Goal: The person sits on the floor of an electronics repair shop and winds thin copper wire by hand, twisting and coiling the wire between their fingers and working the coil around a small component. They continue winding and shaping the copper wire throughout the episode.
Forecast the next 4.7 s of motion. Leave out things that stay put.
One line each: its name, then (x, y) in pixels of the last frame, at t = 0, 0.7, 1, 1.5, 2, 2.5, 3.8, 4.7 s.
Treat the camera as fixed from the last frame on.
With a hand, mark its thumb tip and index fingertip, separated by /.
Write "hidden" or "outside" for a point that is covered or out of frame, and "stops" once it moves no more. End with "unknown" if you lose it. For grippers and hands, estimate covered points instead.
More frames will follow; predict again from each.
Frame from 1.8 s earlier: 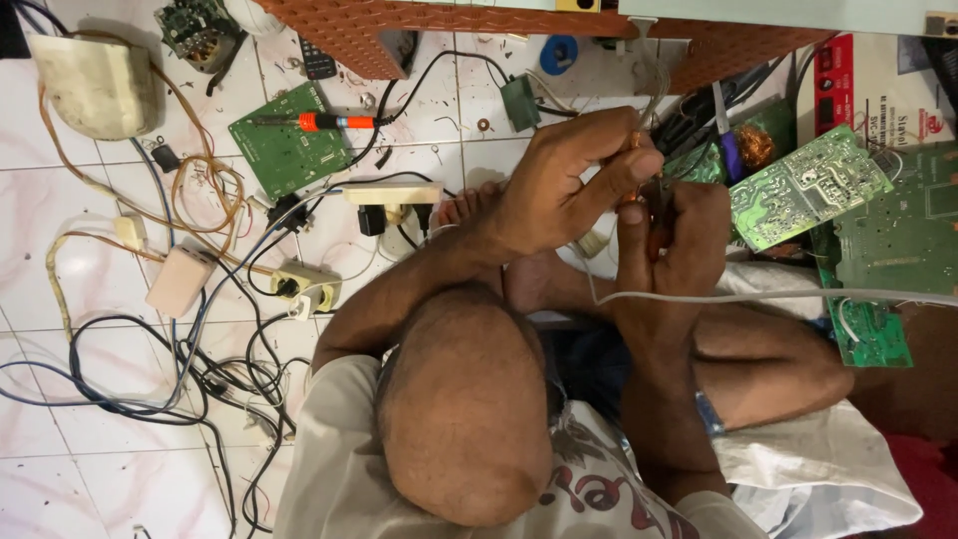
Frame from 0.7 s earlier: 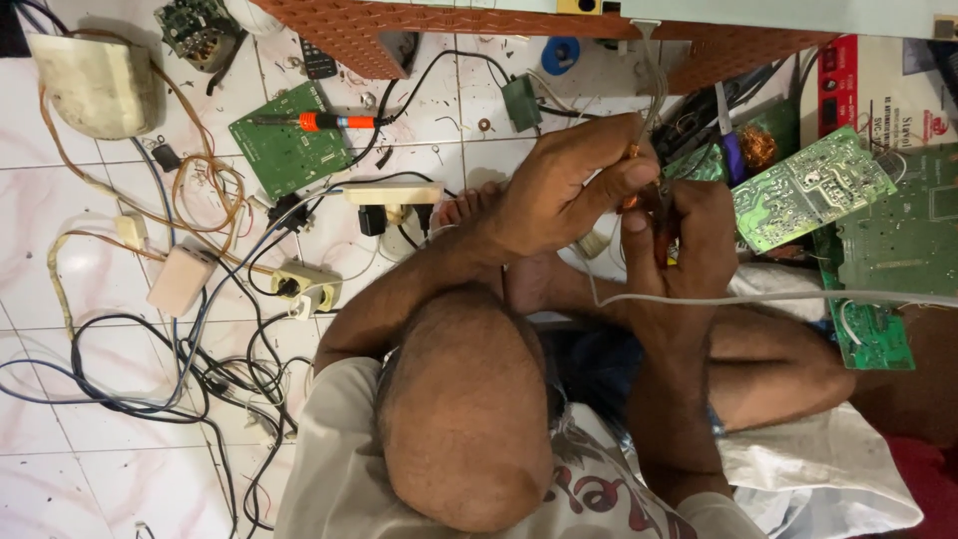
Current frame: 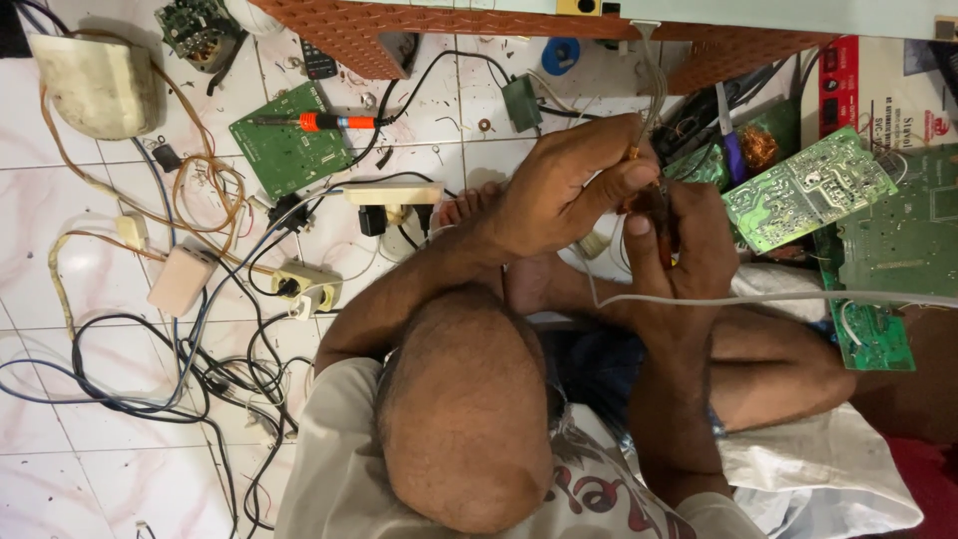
left hand: (644, 164)/(648, 183) (648, 161)/(640, 181) (648, 162)/(635, 185) (645, 162)/(637, 186) (646, 162)/(640, 185) (650, 164)/(636, 186) (651, 165)/(623, 192) (636, 155)/(630, 185)
right hand: (637, 209)/(638, 194) (636, 212)/(628, 195) (632, 205)/(631, 197) (641, 203)/(640, 190) (636, 209)/(639, 187) (633, 203)/(644, 199) (645, 179)/(653, 187) (640, 203)/(652, 244)

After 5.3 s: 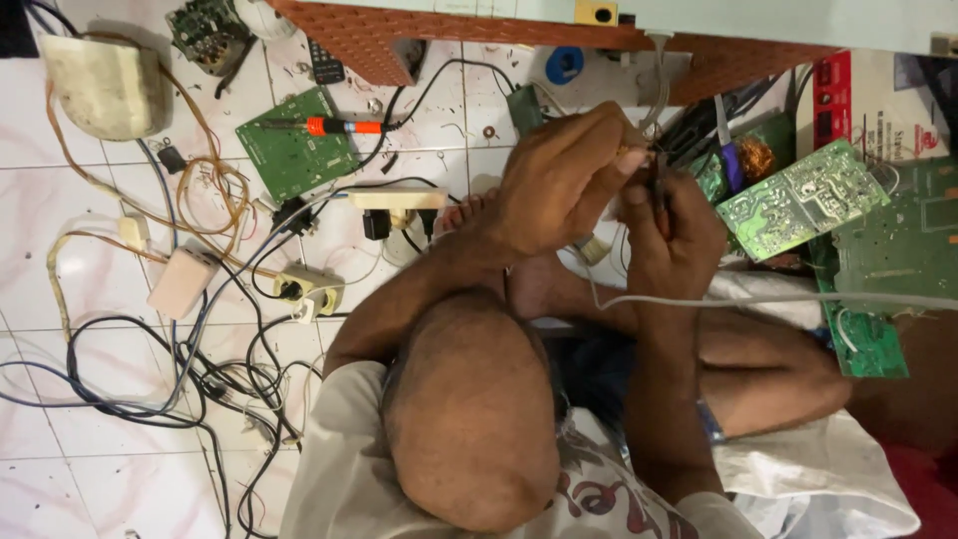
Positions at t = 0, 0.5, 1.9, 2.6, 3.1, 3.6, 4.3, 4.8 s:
orange-handled wire cutters: (659, 201) (658, 213) (699, 197) (696, 185) (691, 184) (683, 197) (702, 167) (671, 176)
left hand: (637, 149)/(628, 163) (645, 144)/(624, 175) (655, 167)/(653, 161) (661, 180)/(676, 159) (660, 182)/(673, 169) (661, 186)/(642, 182) (647, 151)/(639, 166) (647, 161)/(657, 164)
right hand: (635, 187)/(635, 193) (637, 196)/(631, 212) (661, 186)/(674, 180) (665, 189)/(668, 165) (659, 202)/(661, 159) (644, 182)/(669, 201) (683, 176)/(666, 165) (652, 187)/(642, 171)

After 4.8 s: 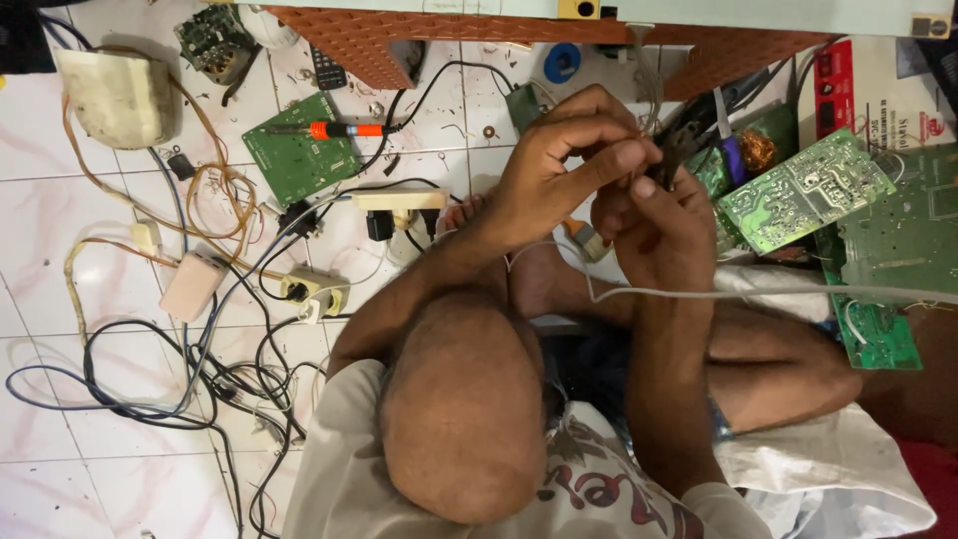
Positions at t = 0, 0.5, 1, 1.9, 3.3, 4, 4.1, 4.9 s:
orange-handled wire cutters: (665, 174) (704, 165) (705, 153) (692, 169) (694, 180) (672, 198) (672, 199) (679, 189)
thin copper wire bundle with grey lead: (644, 147) (648, 155) (634, 147) (644, 153) (634, 159) (640, 164) (640, 166) (652, 155)
left hand: (638, 159)/(649, 162) (632, 158)/(645, 146) (619, 139)/(640, 131) (635, 173)/(646, 158) (617, 173)/(641, 166) (621, 177)/(642, 163) (619, 175)/(642, 164) (636, 172)/(639, 165)
right hand: (646, 185)/(636, 170) (673, 174)/(680, 164) (700, 156)/(673, 147) (661, 177)/(661, 164) (660, 187)/(660, 176) (622, 210)/(634, 200) (625, 208)/(635, 199) (638, 199)/(641, 186)

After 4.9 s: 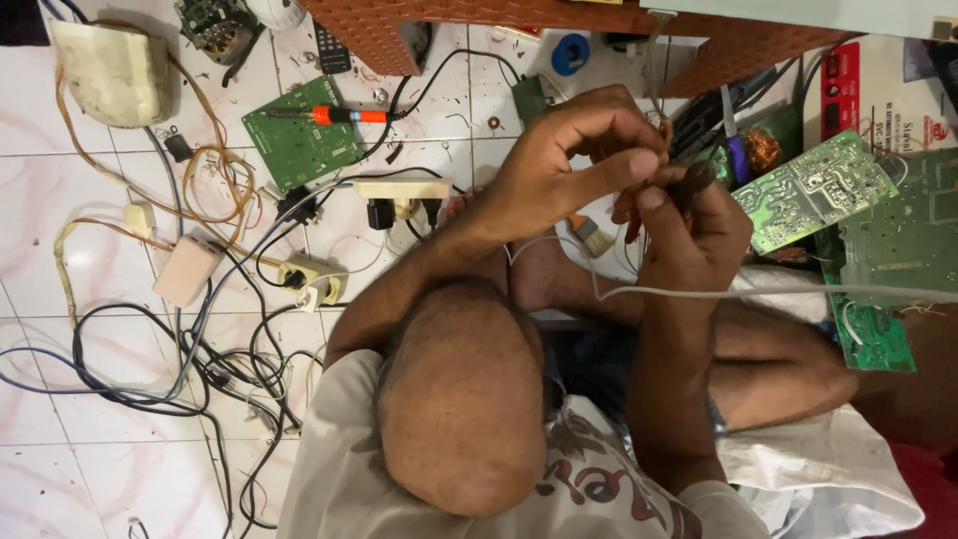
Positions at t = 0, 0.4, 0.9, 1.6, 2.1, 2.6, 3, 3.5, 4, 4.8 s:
orange-handled wire cutters: (689, 189) (693, 195) (705, 196) (698, 202) (696, 209) (702, 202) (702, 203) (699, 199) stops
left hand: (648, 171)/(651, 163) (649, 185)/(655, 173) (647, 194)/(653, 176) (641, 187)/(646, 180) (640, 190)/(643, 182) (647, 199)/(651, 183) (645, 193)/(653, 182) (645, 187)/(651, 179) (648, 194)/(651, 180) (651, 184)/(658, 182)

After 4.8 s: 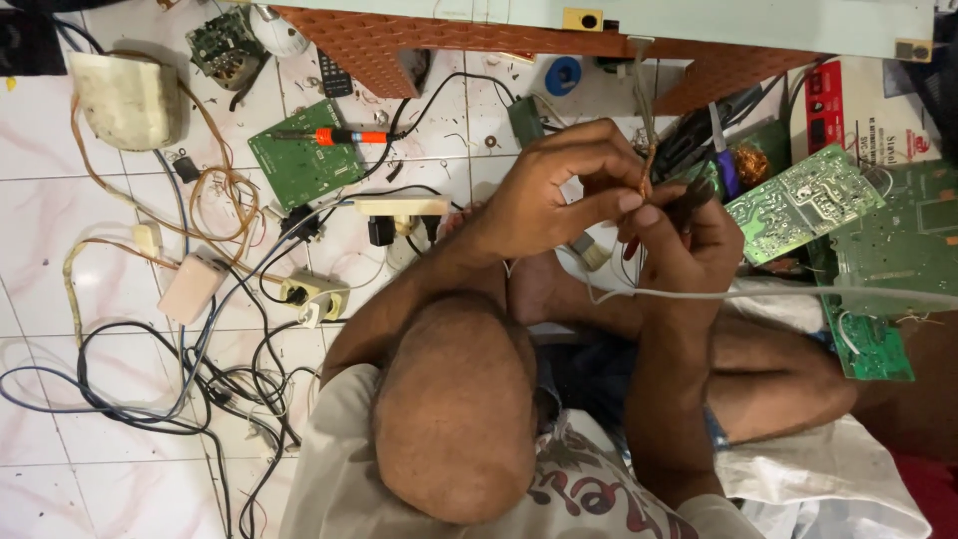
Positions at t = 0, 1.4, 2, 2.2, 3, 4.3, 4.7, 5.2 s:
orange-handled wire cutters: (690, 204) (678, 211) (672, 220) (678, 212) (678, 198) (703, 132) (660, 108) (701, 128)
thin copper wire bundle with grey lead: (647, 177) (645, 180) (638, 170) (633, 166) (635, 173) (639, 165) (626, 163) (634, 164)
left hand: (641, 194)/(647, 192) (641, 196)/(641, 192) (637, 188)/(621, 196) (628, 179)/(620, 192) (630, 176)/(622, 182) (621, 187)/(634, 193) (610, 182)/(621, 210) (619, 178)/(623, 191)
right hand: (642, 209)/(650, 207) (637, 223)/(642, 218) (630, 221)/(636, 209) (640, 206)/(648, 197) (633, 198)/(641, 189) (659, 139)/(664, 134) (612, 120)/(611, 125) (670, 132)/(664, 132)

